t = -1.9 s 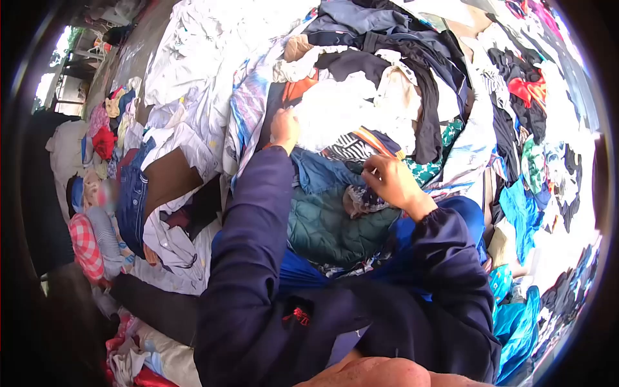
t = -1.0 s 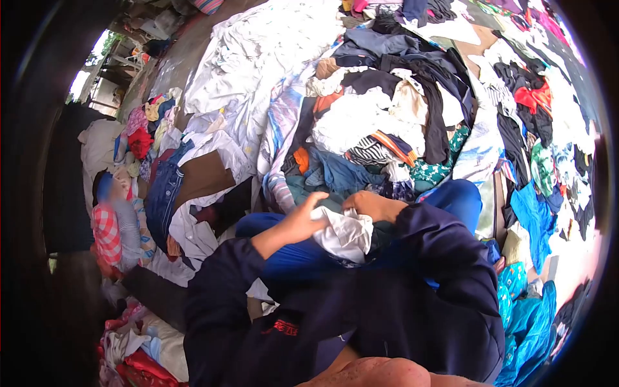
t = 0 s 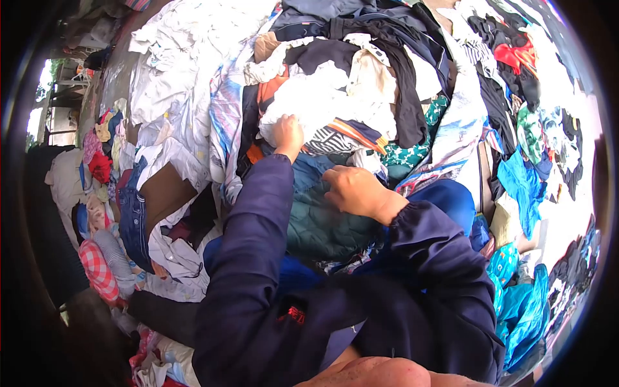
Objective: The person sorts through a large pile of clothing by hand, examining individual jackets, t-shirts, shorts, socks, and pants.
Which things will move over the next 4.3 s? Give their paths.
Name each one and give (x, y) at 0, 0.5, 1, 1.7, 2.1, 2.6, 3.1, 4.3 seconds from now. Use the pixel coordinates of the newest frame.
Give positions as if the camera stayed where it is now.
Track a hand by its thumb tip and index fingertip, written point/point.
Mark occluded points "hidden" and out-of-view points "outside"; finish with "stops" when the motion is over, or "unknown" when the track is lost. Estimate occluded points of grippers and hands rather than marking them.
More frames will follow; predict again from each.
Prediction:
white garment: (308, 102) (312, 201) (327, 285) (92, 88) hidden hidden hidden hidden
orange and navy garment: (358, 134) (358, 134) (358, 134) (287, 112) (263, 155) (299, 181) (321, 198) hidden
left hand: (299, 125)/(296, 122) (281, 196)/(279, 191) (320, 276)/(324, 257) (235, 155)/(231, 144) (274, 163)/(280, 166) (302, 204)/(302, 191) (325, 243)/(321, 236) (190, 162)/(191, 153)
right hand: (330, 197)/(334, 183) (329, 197)/(324, 146) (316, 263)/(307, 258) (345, 151)/(344, 148) (290, 283)/(300, 282) (329, 232)/(346, 190) (316, 233)/(317, 200) outside

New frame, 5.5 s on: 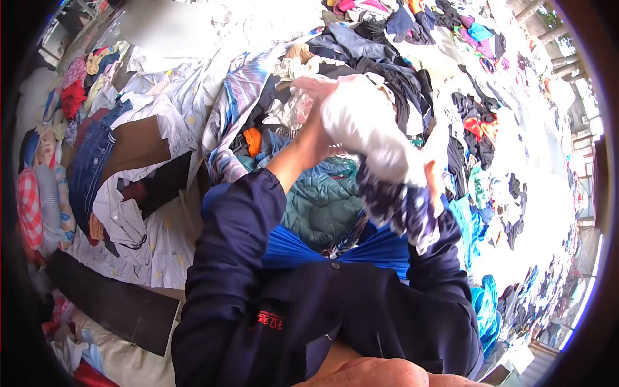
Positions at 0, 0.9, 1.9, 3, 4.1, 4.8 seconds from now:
white garment with navy floral ruffle: (377, 145) (330, 121) (348, 125) (339, 219) hidden hidden
crumpled white cloth: (364, 132) (364, 132) (364, 132) (364, 132) (365, 128) (349, 144)
left hand: (319, 96)/(349, 108) (360, 148)/(356, 140) (287, 81)/(293, 89) (324, 226)/(325, 220) (326, 217)/(332, 201) (327, 187)/(338, 156)
right hand: (421, 160)/(403, 157) (374, 141)/(369, 137) (424, 124)/(422, 126) (370, 158)/(366, 161) (353, 140)/(358, 139) (342, 192)/(346, 194)

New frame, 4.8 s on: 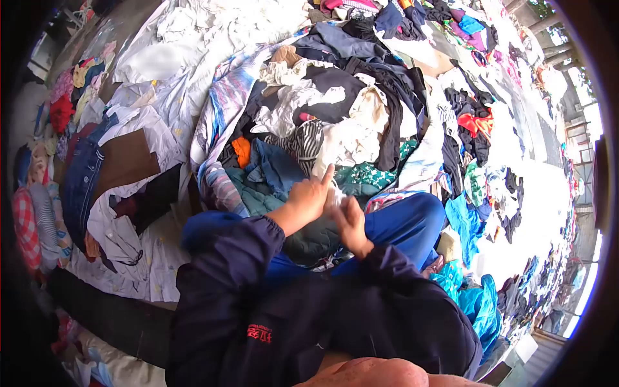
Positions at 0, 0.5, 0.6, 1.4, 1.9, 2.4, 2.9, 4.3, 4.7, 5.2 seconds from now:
crumpled white cloth: (340, 155) (327, 241) (322, 232) hidden hidden hidden hidden hidden hidden hidden
long off-white cloth: (293, 104) (293, 104) (293, 104) (293, 104) (287, 108) (295, 119) (348, 243) hidden hidden hidden
crumpled cream cloth: (283, 73) (283, 73) (283, 73) (283, 73) (283, 73) (283, 73) (283, 73) (284, 74) (348, 196) (334, 207)
left hand: (319, 202)/(329, 169) (340, 218)/(348, 214) (336, 222)/(342, 220) (317, 199)/(312, 195) (319, 211)/(318, 209) (309, 173)/(311, 138) (345, 218)/(344, 216) (310, 198)/(313, 182) (335, 198)/(342, 170) (325, 220)/(323, 210)
right hand: (335, 208)/(339, 209) (340, 253)/(351, 220) (339, 248)/(362, 199) outside (293, 130)/(299, 131) (342, 145)/(338, 146) (354, 237)/(362, 199) (283, 95)/(285, 91) (365, 204)/(365, 196) (330, 212)/(328, 205)

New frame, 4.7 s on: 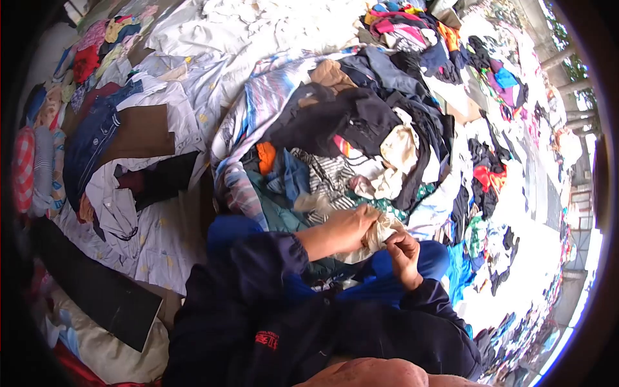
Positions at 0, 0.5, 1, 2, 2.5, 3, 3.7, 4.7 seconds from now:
crumpled cream cloth: (372, 235) (352, 239) hidden hidden hidden hidden hidden hidden
white top with black trim: (364, 164) (364, 164) (364, 164) (411, 163) (420, 125) (322, 204) (332, 212) outside
beige shorts: (386, 184) (386, 184) (386, 184) (386, 184) (386, 184) (388, 212) (408, 205) (425, 209)
left hand: (361, 235)/(374, 210) (343, 251)/(342, 241) (344, 246)/(346, 238) (363, 214)/(364, 182) (389, 173)/(367, 118) (330, 205)/(326, 201) (339, 215)/(339, 212) (322, 147)/(318, 96)
right hand: (388, 248)/(389, 241) (349, 245)/(347, 237) (388, 65)/(389, 63) (472, 104)/(472, 102) unknown

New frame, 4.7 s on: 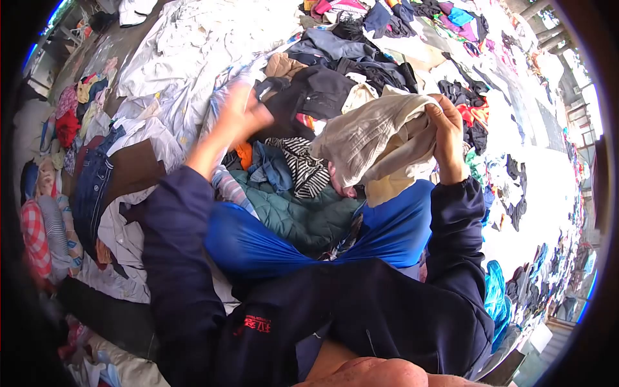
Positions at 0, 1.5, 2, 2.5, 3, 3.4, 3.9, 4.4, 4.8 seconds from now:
beige shorts: (377, 140) (328, 126) (348, 133) (339, 152) (380, 149) (380, 153) (358, 190) (217, 63) (206, 8)
left hand: (258, 116)/(243, 79) (313, 106)/(323, 107) (287, 99)/(299, 105) (328, 137)/(329, 137) (354, 196)/(353, 159) (345, 189)/(348, 181) (344, 193)/(353, 196) (130, 45)/(142, 38) (302, 146)/(301, 143)
right hand: (429, 104)/(421, 102) (343, 139)/(339, 134) (393, 114)/(378, 110) (341, 154)/(338, 149) (414, 138)/(378, 129) (412, 114)/(406, 118) (338, 222)/(323, 209) (360, 154)/(359, 151) (348, 164)/(352, 165)

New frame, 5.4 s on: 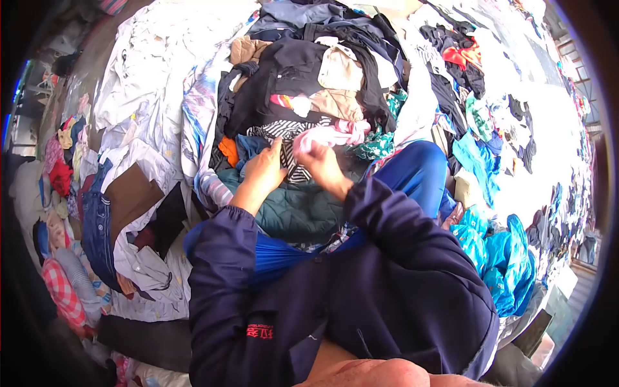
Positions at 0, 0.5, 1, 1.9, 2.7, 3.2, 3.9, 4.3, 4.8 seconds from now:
pink garment: (331, 136) (297, 186) (293, 187) hidden hidden hidden hidden hidden hidden
black and white striped garment: (292, 147) (292, 147) (292, 147) (279, 135) (266, 129) (287, 109) (308, 115) hidden hidden
green patterned garment: (375, 145) (375, 145) (375, 145) (375, 145) (375, 145) (375, 145) (375, 145) (375, 145) (342, 106)
left hand: (285, 170)/(276, 139) (303, 178)/(304, 156) (296, 177)/(310, 165) (270, 142)/(257, 132) (252, 142)/(239, 128) (265, 131)/(271, 117) (245, 121)/(225, 114) (230, 113)/(215, 110) (240, 119)/(225, 113)
right hand: (299, 155)/(298, 153) (295, 238)/(304, 231) (302, 193)/(293, 170) (348, 17)/(345, 20) (290, 117)/(287, 120) (315, 70)/(321, 41) (316, 94)/(314, 91) (302, 91)/(312, 90) (331, 71)/(338, 71)

